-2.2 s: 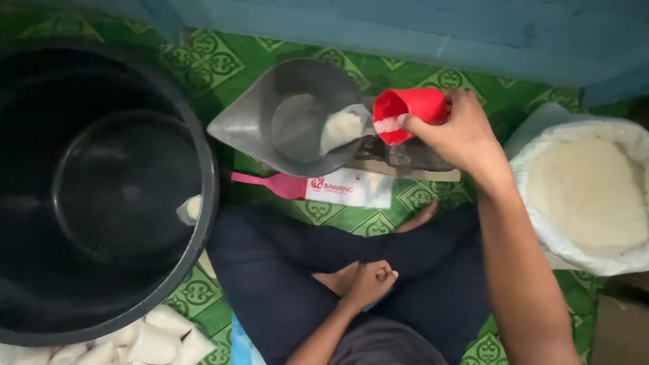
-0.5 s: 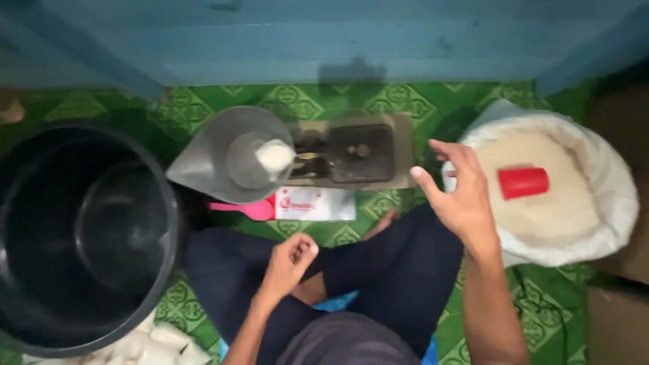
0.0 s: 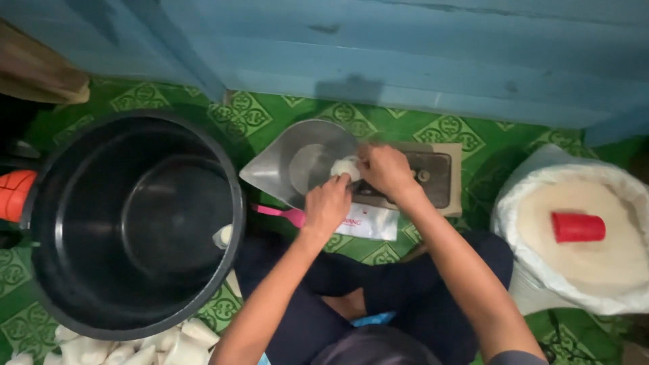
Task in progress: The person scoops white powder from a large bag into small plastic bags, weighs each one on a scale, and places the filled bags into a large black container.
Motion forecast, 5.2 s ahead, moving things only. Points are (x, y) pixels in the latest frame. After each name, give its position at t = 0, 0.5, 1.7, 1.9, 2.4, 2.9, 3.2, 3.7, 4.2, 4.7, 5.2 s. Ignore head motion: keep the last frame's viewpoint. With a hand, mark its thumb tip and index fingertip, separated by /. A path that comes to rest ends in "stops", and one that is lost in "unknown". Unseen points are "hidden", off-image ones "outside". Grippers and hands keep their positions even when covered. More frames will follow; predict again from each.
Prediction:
small plastic bag of white powder: (346, 169) (341, 168) (176, 270) (207, 264) (228, 259) (212, 265) (212, 265) (212, 265) (212, 265) hidden hidden
small clear plastic bag: hidden hidden hidden hidden hidden hidden hidden hidden (436, 262) (474, 264) (518, 243)
left hand: (346, 191)/(348, 181) (335, 185)/(335, 186) (152, 285)/(155, 292) (192, 273)/(194, 273) (217, 268)/(219, 267) (225, 260)/(214, 235) (348, 265)/(350, 255) (372, 276)/(374, 268) (414, 269)/(413, 260) (485, 259)/(474, 246) (544, 276)/(527, 257)
right hand: (359, 167)/(367, 164) (349, 155)/(356, 154) (189, 249)/(198, 246) (214, 252)/(222, 250) (233, 244)/(238, 242) (262, 251)/(260, 233) (399, 222)/(401, 219) (416, 224)/(419, 225) (468, 247)/(476, 249) (461, 275)/(477, 265) (542, 271)/(535, 279)

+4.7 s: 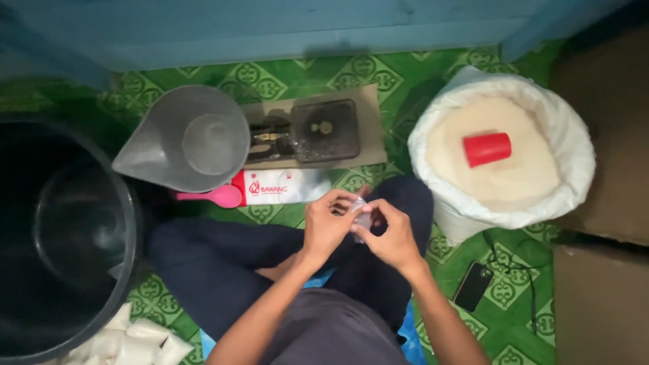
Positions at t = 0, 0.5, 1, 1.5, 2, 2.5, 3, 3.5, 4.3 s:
red plastic cup: (487, 149) (487, 149) (487, 149) (484, 148) (488, 151) (540, 158) (543, 150) (541, 134) (546, 157)
small clear plastic bag: (360, 214) (397, 184) (444, 178) (470, 159) (482, 150) (504, 151) (511, 149) (520, 142) (504, 135)
left hand: (367, 207)/(357, 196) (424, 211)/(410, 195) (431, 185)/(435, 181) (456, 163)/(469, 152) (471, 146)/(483, 133) (492, 142)/(502, 133) (504, 150)/(510, 130) (522, 141)/(521, 133) (501, 137)/(508, 117)
right hand: (351, 227)/(366, 213) (421, 207)/(417, 216) (465, 178)/(459, 200) (478, 155)/(522, 142) (479, 147)/(500, 144) (565, 153)/(578, 165) (551, 136)/(599, 150) (538, 123)/(608, 132) (546, 154)/(576, 164)

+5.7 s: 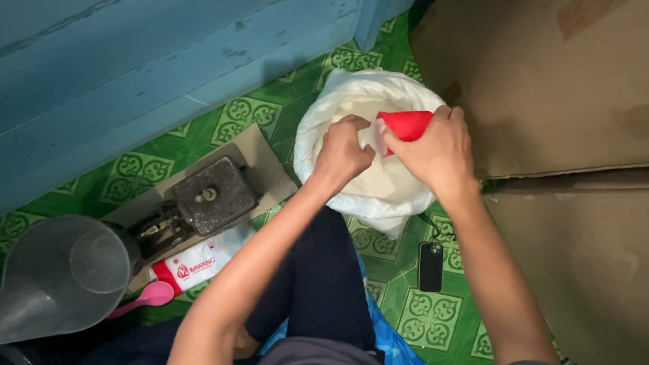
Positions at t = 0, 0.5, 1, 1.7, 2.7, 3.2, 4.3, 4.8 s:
red plastic cup: (406, 129) (397, 122) (392, 117) (384, 152) (416, 126) (413, 120) (416, 121) (385, 152)
small clear plastic bag: (369, 140) (365, 138) (360, 137) (356, 133) (371, 136) (372, 135) (365, 134) (360, 130)
left hand: (368, 146)/(369, 125) (372, 146)/(372, 127) (367, 143)/(366, 126) (350, 141)/(352, 118) (370, 145)/(369, 121) (375, 147)/(372, 119) (366, 146)/(366, 117) (358, 143)/(360, 114)
right hand: (380, 130)/(434, 120) (368, 130)/(427, 112) (366, 128)/(423, 106) (367, 170)/(402, 144) (402, 124)/(440, 125) (385, 117)/(444, 112) (397, 126)/(448, 117) (371, 170)/(403, 151)

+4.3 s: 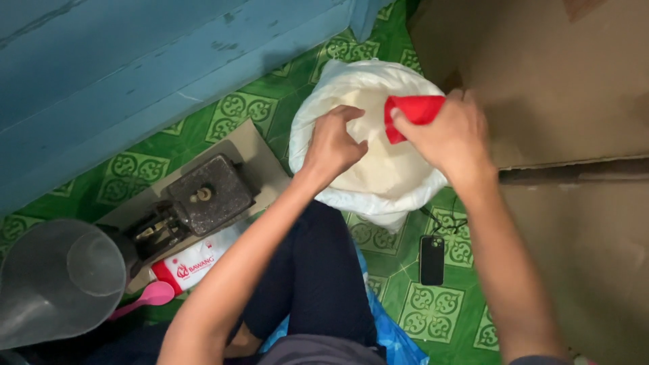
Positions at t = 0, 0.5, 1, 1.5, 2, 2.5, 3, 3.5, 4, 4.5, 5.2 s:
red plastic cup: (414, 116) (384, 147) (418, 128) (412, 109) (397, 105) (424, 109) (391, 154) stops
left hand: (362, 142)/(361, 112) (354, 140)/(356, 109) (361, 137)/(363, 106) (376, 140)/(372, 108) (380, 141)/(374, 112) (368, 141)/(368, 111) (363, 142)/(368, 111) (362, 143)/(369, 115) (359, 139)/(368, 118) (348, 133)/(354, 116) (351, 131)/(352, 112)
right hand: (393, 121)/(447, 110) (369, 165)/(401, 145) (409, 131)/(434, 136) (385, 112)/(444, 100) (371, 122)/(428, 95) (407, 108)/(458, 104) (400, 139)/(411, 135) (380, 126)/(384, 126) (386, 125)/(385, 125) (386, 130)/(383, 130) (391, 132)/(388, 127)

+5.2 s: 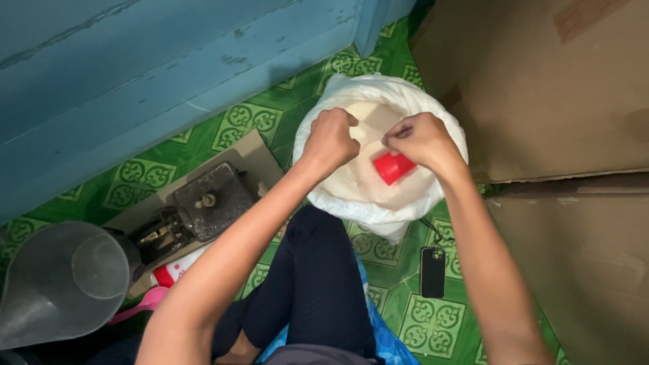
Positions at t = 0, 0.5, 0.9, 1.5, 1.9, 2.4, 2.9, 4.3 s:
red plastic cup: (393, 166) (393, 166) (393, 166) (382, 163) (400, 163) (418, 128) (410, 120) (397, 163)
small clear plastic bag: (370, 136) (360, 136) (367, 135) (356, 131) (356, 133) (367, 136) (374, 135) (363, 133)
left hand: (352, 142)/(353, 123) (347, 133)/(350, 123) (352, 138)/(363, 119) (348, 140)/(353, 116) (352, 146)/(355, 115) (367, 150)/(367, 120) (379, 150)/(375, 120) (360, 146)/(365, 117)
right hand: (390, 143)/(388, 139) (370, 124)/(366, 125) (385, 119)/(382, 123) (363, 179)/(401, 158) (384, 172)/(410, 165) (406, 131)/(442, 129) (383, 125)/(443, 112) (378, 168)/(414, 160)

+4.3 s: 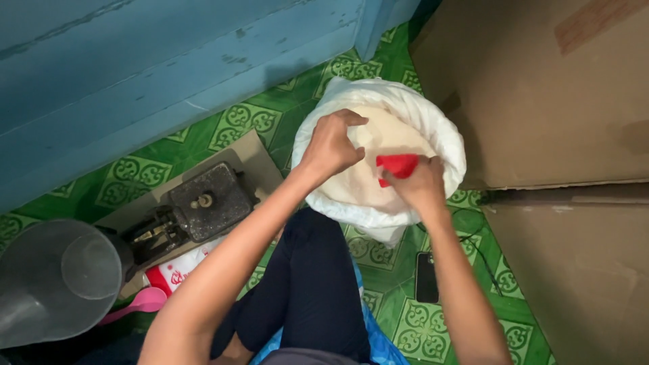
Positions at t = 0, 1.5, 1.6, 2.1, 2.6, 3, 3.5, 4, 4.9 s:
red plastic cup: (398, 167) (410, 122) (416, 127) (395, 171) stops
small clear plastic bag: (364, 137) (369, 140) (368, 139) (363, 136) (367, 137) (367, 131) (375, 138) (372, 130) (394, 136)
left hand: (360, 150)/(366, 120) (370, 153)/(370, 124) (368, 153)/(370, 124) (359, 149)/(366, 119) (363, 143)/(368, 121) (353, 131)/(344, 116) (357, 133)/(366, 134) (355, 112)/(349, 93) (354, 139)/(358, 142)
right hand: (377, 172)/(414, 164) (385, 142)/(440, 106) (397, 135)/(451, 106) (380, 182)/(416, 158) (379, 141)/(386, 148) (384, 133)/(385, 144) (392, 129)/(394, 141) (396, 125)/(397, 138) (444, 102)/(456, 120)

